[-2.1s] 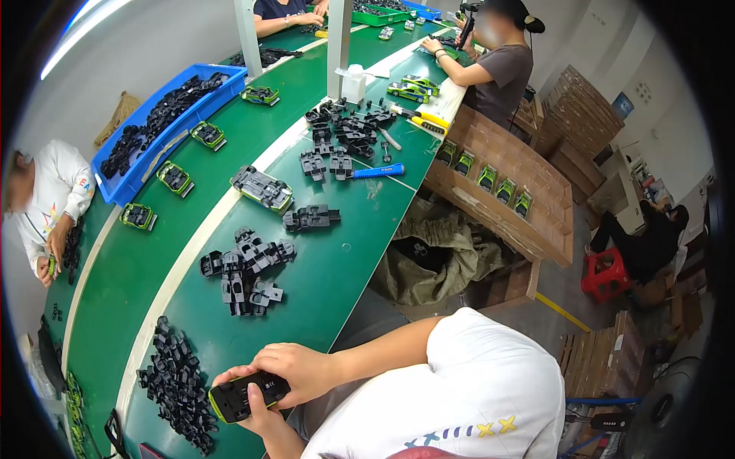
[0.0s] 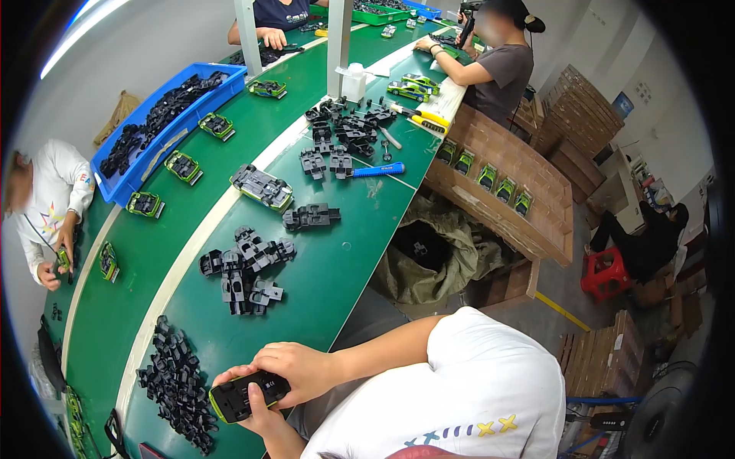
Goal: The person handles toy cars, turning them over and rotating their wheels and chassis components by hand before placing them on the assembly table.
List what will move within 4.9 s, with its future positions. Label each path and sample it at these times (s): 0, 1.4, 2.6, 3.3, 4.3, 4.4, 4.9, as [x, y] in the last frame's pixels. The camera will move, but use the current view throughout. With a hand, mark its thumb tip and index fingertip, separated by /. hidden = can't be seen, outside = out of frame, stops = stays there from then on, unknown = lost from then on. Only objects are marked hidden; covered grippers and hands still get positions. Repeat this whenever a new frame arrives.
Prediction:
green toy car with black chassis: [248, 396] [237, 373] [182, 371] [180, 370] [179, 373] [180, 370] [179, 366]
left hand: [252, 385]/[226, 373] [253, 386]/[224, 375] [187, 364]/[169, 346] [182, 363]/[168, 347] [187, 361]/[165, 348] [185, 360]/[166, 347] [181, 358]/[168, 344]

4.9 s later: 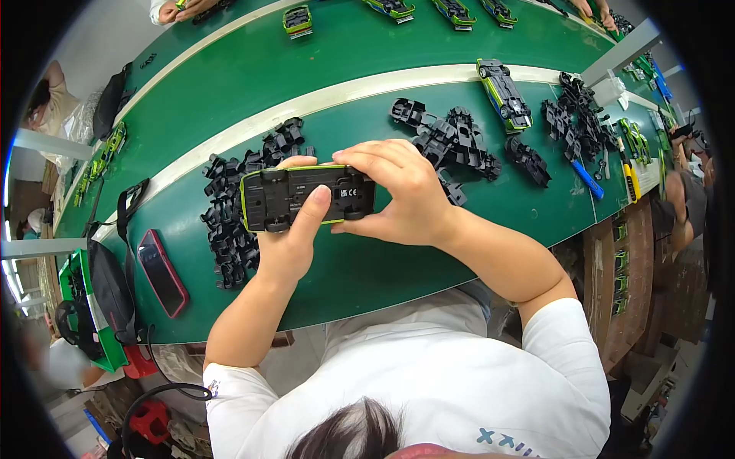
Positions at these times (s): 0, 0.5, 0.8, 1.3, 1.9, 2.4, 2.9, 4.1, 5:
green toy car with black chassis: [307, 196] [308, 191] [309, 193] [310, 196] [307, 199] [302, 201] [291, 216] [310, 223] [303, 218]
left hand: [322, 190]/[309, 160] [323, 186]/[314, 162] [323, 190]/[313, 162] [331, 212]/[317, 159] [325, 221]/[313, 155] [323, 212]/[304, 155] [326, 225]/[299, 164] [336, 230]/[313, 179] [339, 223]/[314, 173]
right hand: [342, 223]/[343, 163] [343, 222]/[344, 161] [342, 224]/[346, 165] [343, 219]/[346, 161] [348, 218]/[349, 161] [353, 223]/[352, 162] [360, 202]/[358, 176] [361, 209]/[364, 170] [361, 199]/[364, 176]

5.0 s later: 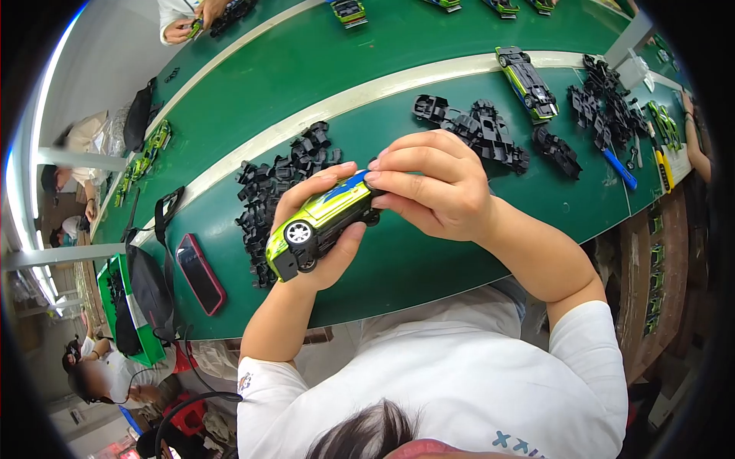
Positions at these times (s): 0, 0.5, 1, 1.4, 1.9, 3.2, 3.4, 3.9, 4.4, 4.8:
green toy car with black chassis: [324, 223] [323, 216] [325, 209] [316, 202] [316, 207] [320, 203] [323, 203] [321, 211] stops
left hand: [361, 225]/[332, 179] [356, 221]/[332, 170] [348, 218]/[334, 167] [317, 201]/[330, 167] [306, 194]/[339, 172] [315, 193]/[327, 165] [319, 199]/[321, 163] [325, 207]/[315, 167] [328, 209]/[317, 171] [331, 210]/[322, 172]
right hand: [379, 202]/[380, 179] [380, 197]/[378, 176] [381, 197]/[378, 177] [393, 210]/[368, 175] [438, 168]/[373, 161] [376, 260]/[363, 158] [372, 245]/[362, 164] [372, 237]/[362, 170] stops

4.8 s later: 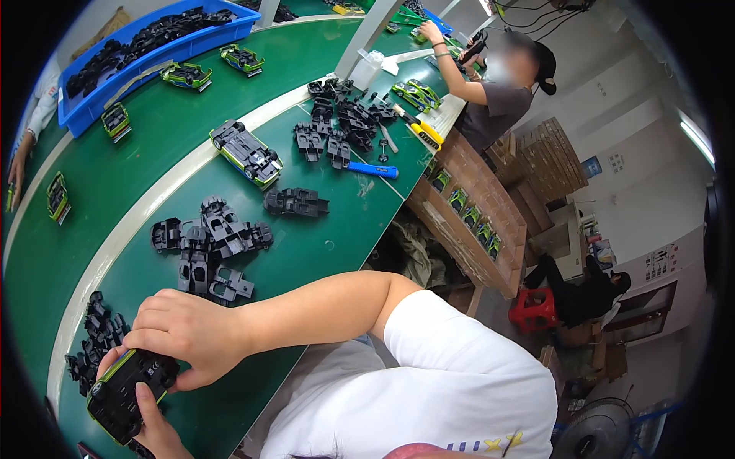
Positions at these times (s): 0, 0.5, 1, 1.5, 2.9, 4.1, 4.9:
green toy car with black chassis: [132, 391] [132, 391] [133, 391] [135, 392] [121, 376] [129, 378] [127, 386]

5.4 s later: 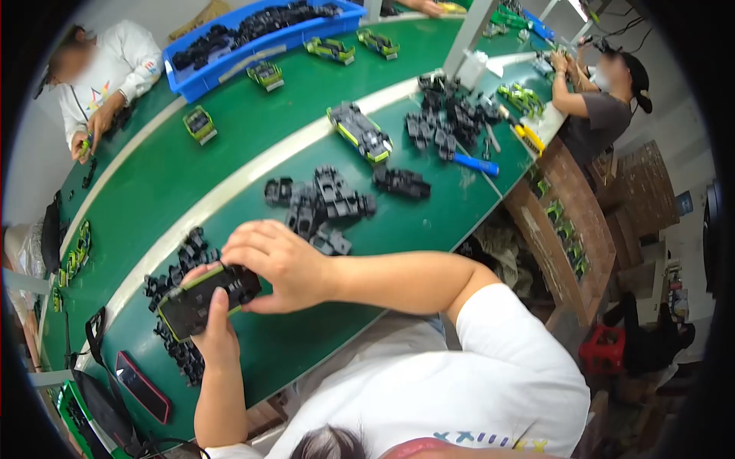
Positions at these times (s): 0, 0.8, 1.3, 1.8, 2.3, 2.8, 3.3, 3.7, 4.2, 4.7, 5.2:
green toy car with black chassis: [208, 299] [208, 297] [208, 298] [203, 301] [216, 324] [212, 318] [212, 305] [212, 297] [213, 300] [198, 295] [207, 300]
left hand: [221, 292]/[202, 268] [220, 290]/[204, 267] [220, 293]/[204, 266] [223, 295]/[198, 268] [242, 315]/[204, 293] [240, 311]/[203, 280] [229, 299]/[208, 269] [226, 293]/[214, 267] [229, 294]/[214, 267] [198, 294]/[196, 265] [218, 299]/[206, 266]
right hand: [249, 305]/[231, 264] [247, 300]/[227, 261] [247, 301]/[227, 264] [245, 304]/[225, 261] [244, 294]/[234, 275] [242, 287]/[234, 273] [240, 278]/[236, 267] [241, 275]/[236, 262] [241, 275]/[236, 264] [248, 317]/[218, 257] [248, 305]/[222, 265]

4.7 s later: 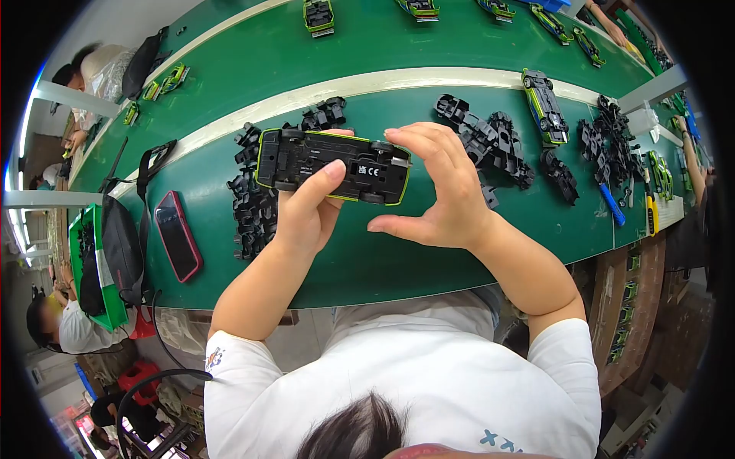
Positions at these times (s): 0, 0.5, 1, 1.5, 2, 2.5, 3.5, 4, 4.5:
green toy car with black chassis: [333, 166] [342, 177] [349, 180] [346, 193] [340, 188] [337, 171] [321, 174] [306, 169] [303, 168]
left hand: [337, 165]/[344, 133] [360, 183]/[358, 139] [385, 222]/[362, 123] [389, 236]/[368, 149] [385, 231]/[362, 146] [326, 192]/[356, 117] [225, 156]/[344, 132] [213, 154]/[322, 129] [211, 152]/[318, 129]
right hand: [378, 219]/[395, 137] [383, 207]/[392, 148] [393, 206]/[399, 146] [393, 216]/[395, 155] [390, 220]/[404, 137] [406, 242]/[416, 156] [413, 244]/[396, 179] [415, 257]/[379, 205] [419, 252]/[376, 193]

